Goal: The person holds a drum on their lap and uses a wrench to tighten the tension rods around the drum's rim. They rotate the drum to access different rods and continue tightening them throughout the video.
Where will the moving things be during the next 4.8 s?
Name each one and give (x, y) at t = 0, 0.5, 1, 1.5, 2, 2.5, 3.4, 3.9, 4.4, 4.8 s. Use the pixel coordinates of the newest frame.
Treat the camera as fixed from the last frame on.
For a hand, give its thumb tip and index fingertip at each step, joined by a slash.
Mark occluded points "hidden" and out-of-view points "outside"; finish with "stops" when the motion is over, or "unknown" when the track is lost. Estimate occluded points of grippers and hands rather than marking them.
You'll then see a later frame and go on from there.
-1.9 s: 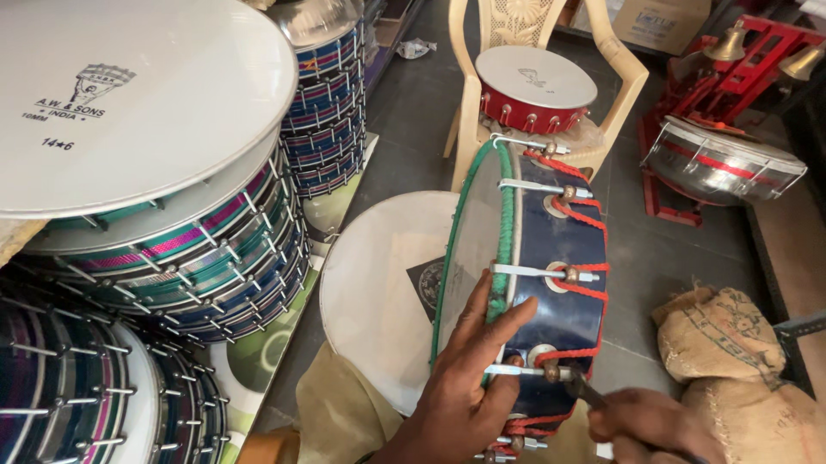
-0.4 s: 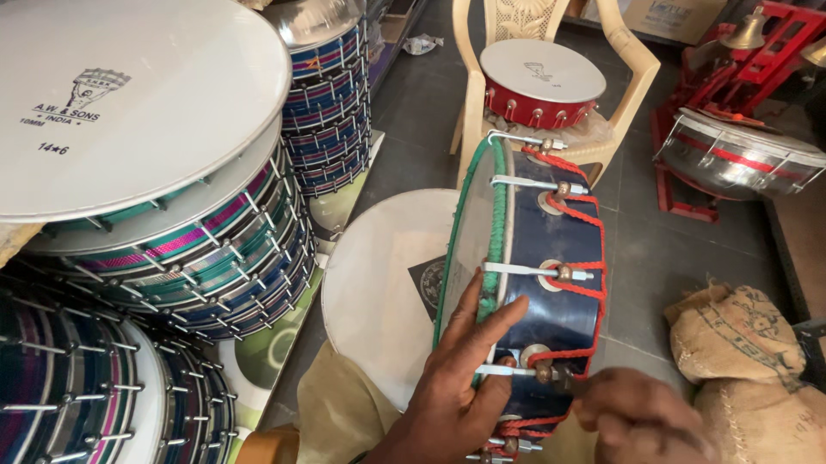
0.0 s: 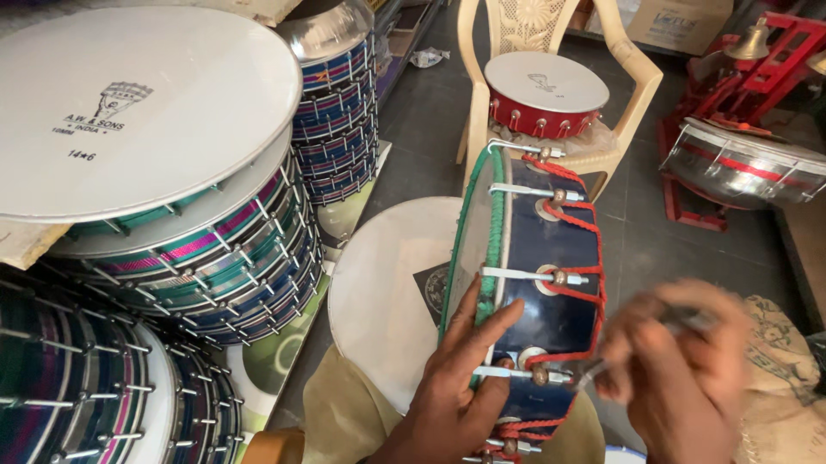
steel wrench: (638, 343) (607, 345) (606, 402) (656, 405) (642, 361) (632, 427) (651, 406) (625, 371) (607, 419) (625, 362)
left hand: (491, 372)/(517, 306) (493, 373)/(517, 306) (492, 376)/(519, 308) (497, 380)/(525, 309) (493, 382)/(523, 316) (487, 384)/(515, 315) (487, 390)/(515, 319) (489, 391)/(516, 318) (490, 394)/(522, 322) (487, 388)/(510, 316)
right hand: (649, 332)/(670, 289) (611, 331)/(625, 298) (612, 399)/(634, 366) (663, 402)/(687, 375) (665, 345)/(674, 314) (676, 421)/(626, 391) (666, 389)/(663, 375) (634, 362)/(632, 340) (611, 443)/(602, 441) (652, 358)/(676, 321)

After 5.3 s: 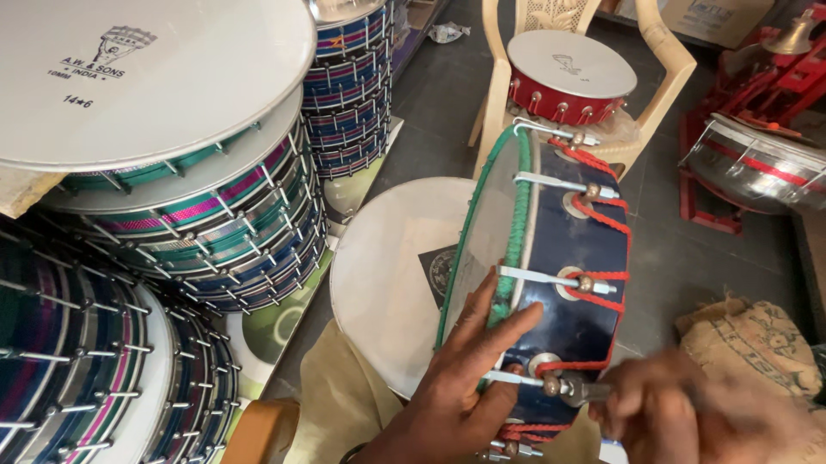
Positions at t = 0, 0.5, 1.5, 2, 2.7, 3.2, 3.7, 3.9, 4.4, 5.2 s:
blue drum with green rim and red rope: (542, 286) (538, 286) (541, 283) (541, 283) (571, 293) (564, 301) (538, 290) (515, 290) (504, 298) (506, 300)
steel wrench: (648, 396) (615, 436) (641, 407) (638, 363) (684, 416) (644, 415) (618, 425) (603, 418) (651, 401) (629, 432)
left hand: (497, 379)/(536, 310) (497, 375)/(535, 306) (498, 373)/(535, 302) (505, 377)/(522, 291) (544, 326)/(563, 297) (515, 349)/(548, 335) (529, 392)/(539, 383) (510, 385)/(514, 377) (490, 385)/(498, 360) (480, 395)/(460, 295)
right hand: (670, 380)/(703, 349) (634, 451)/(618, 441) (636, 382)/(634, 396) (655, 358)/(692, 336) (693, 417)/(668, 373) (666, 429)/(636, 428) (626, 417)/(608, 381) (603, 414)/(599, 373) (695, 387)/(689, 351) (661, 413)/(648, 405)

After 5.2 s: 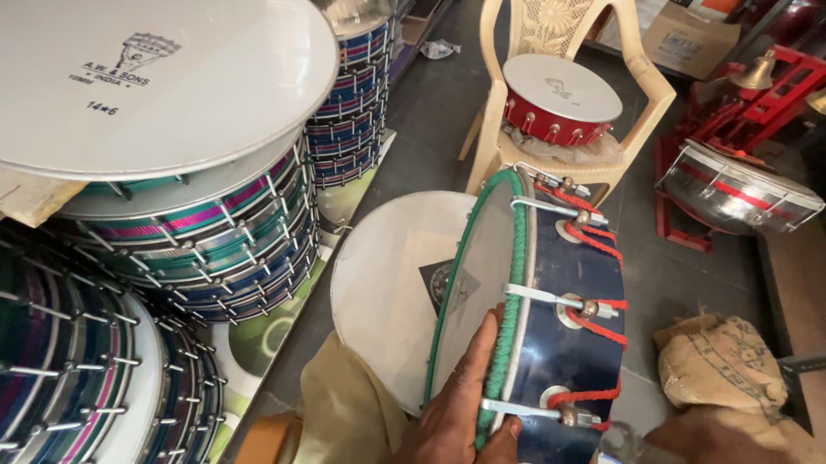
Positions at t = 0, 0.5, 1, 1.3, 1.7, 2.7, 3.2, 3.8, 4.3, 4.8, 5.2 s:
steel wrench: (645, 451) (643, 366) (651, 409) (666, 431) (661, 396) (682, 416) (646, 367) (668, 403) (627, 432) (687, 421) (654, 378)
left hand: (507, 415)/(487, 314) (513, 415)/(493, 312) (516, 411)/(493, 310) (512, 416)/(492, 313) (513, 413)/(492, 311) (514, 417)/(493, 322) (521, 413)/(497, 320) stops
right hand: (677, 433)/(664, 424) (694, 368)/(671, 367) (663, 396)/(644, 401) (695, 404)/(691, 393) (678, 378)/(701, 344) (705, 396)/(704, 374) (656, 342)/(675, 300) (696, 370)/(729, 334) (637, 425)/(638, 393) (737, 386)/(699, 379) (671, 361)/(693, 326)

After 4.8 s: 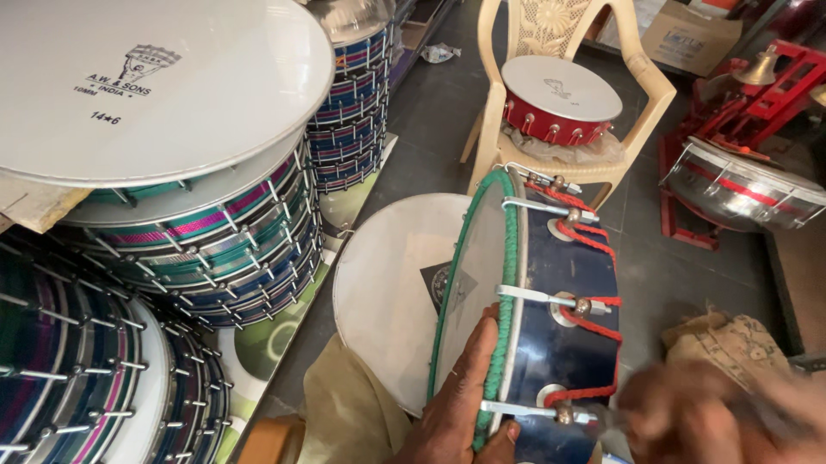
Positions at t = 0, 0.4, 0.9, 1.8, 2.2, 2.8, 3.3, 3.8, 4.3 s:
steel wrench: (678, 418) (643, 375) (623, 435) (652, 419) (641, 450) (652, 446) (659, 383) (622, 430) (649, 455)
right hand: (725, 382)/(688, 375) (659, 357)/(680, 323) (662, 423)/(664, 433) (690, 394)/(701, 362) (686, 438)/(677, 411) (722, 425)/(733, 398) (691, 374)/(668, 391) (659, 442)/(627, 437) (709, 443)/(721, 421)

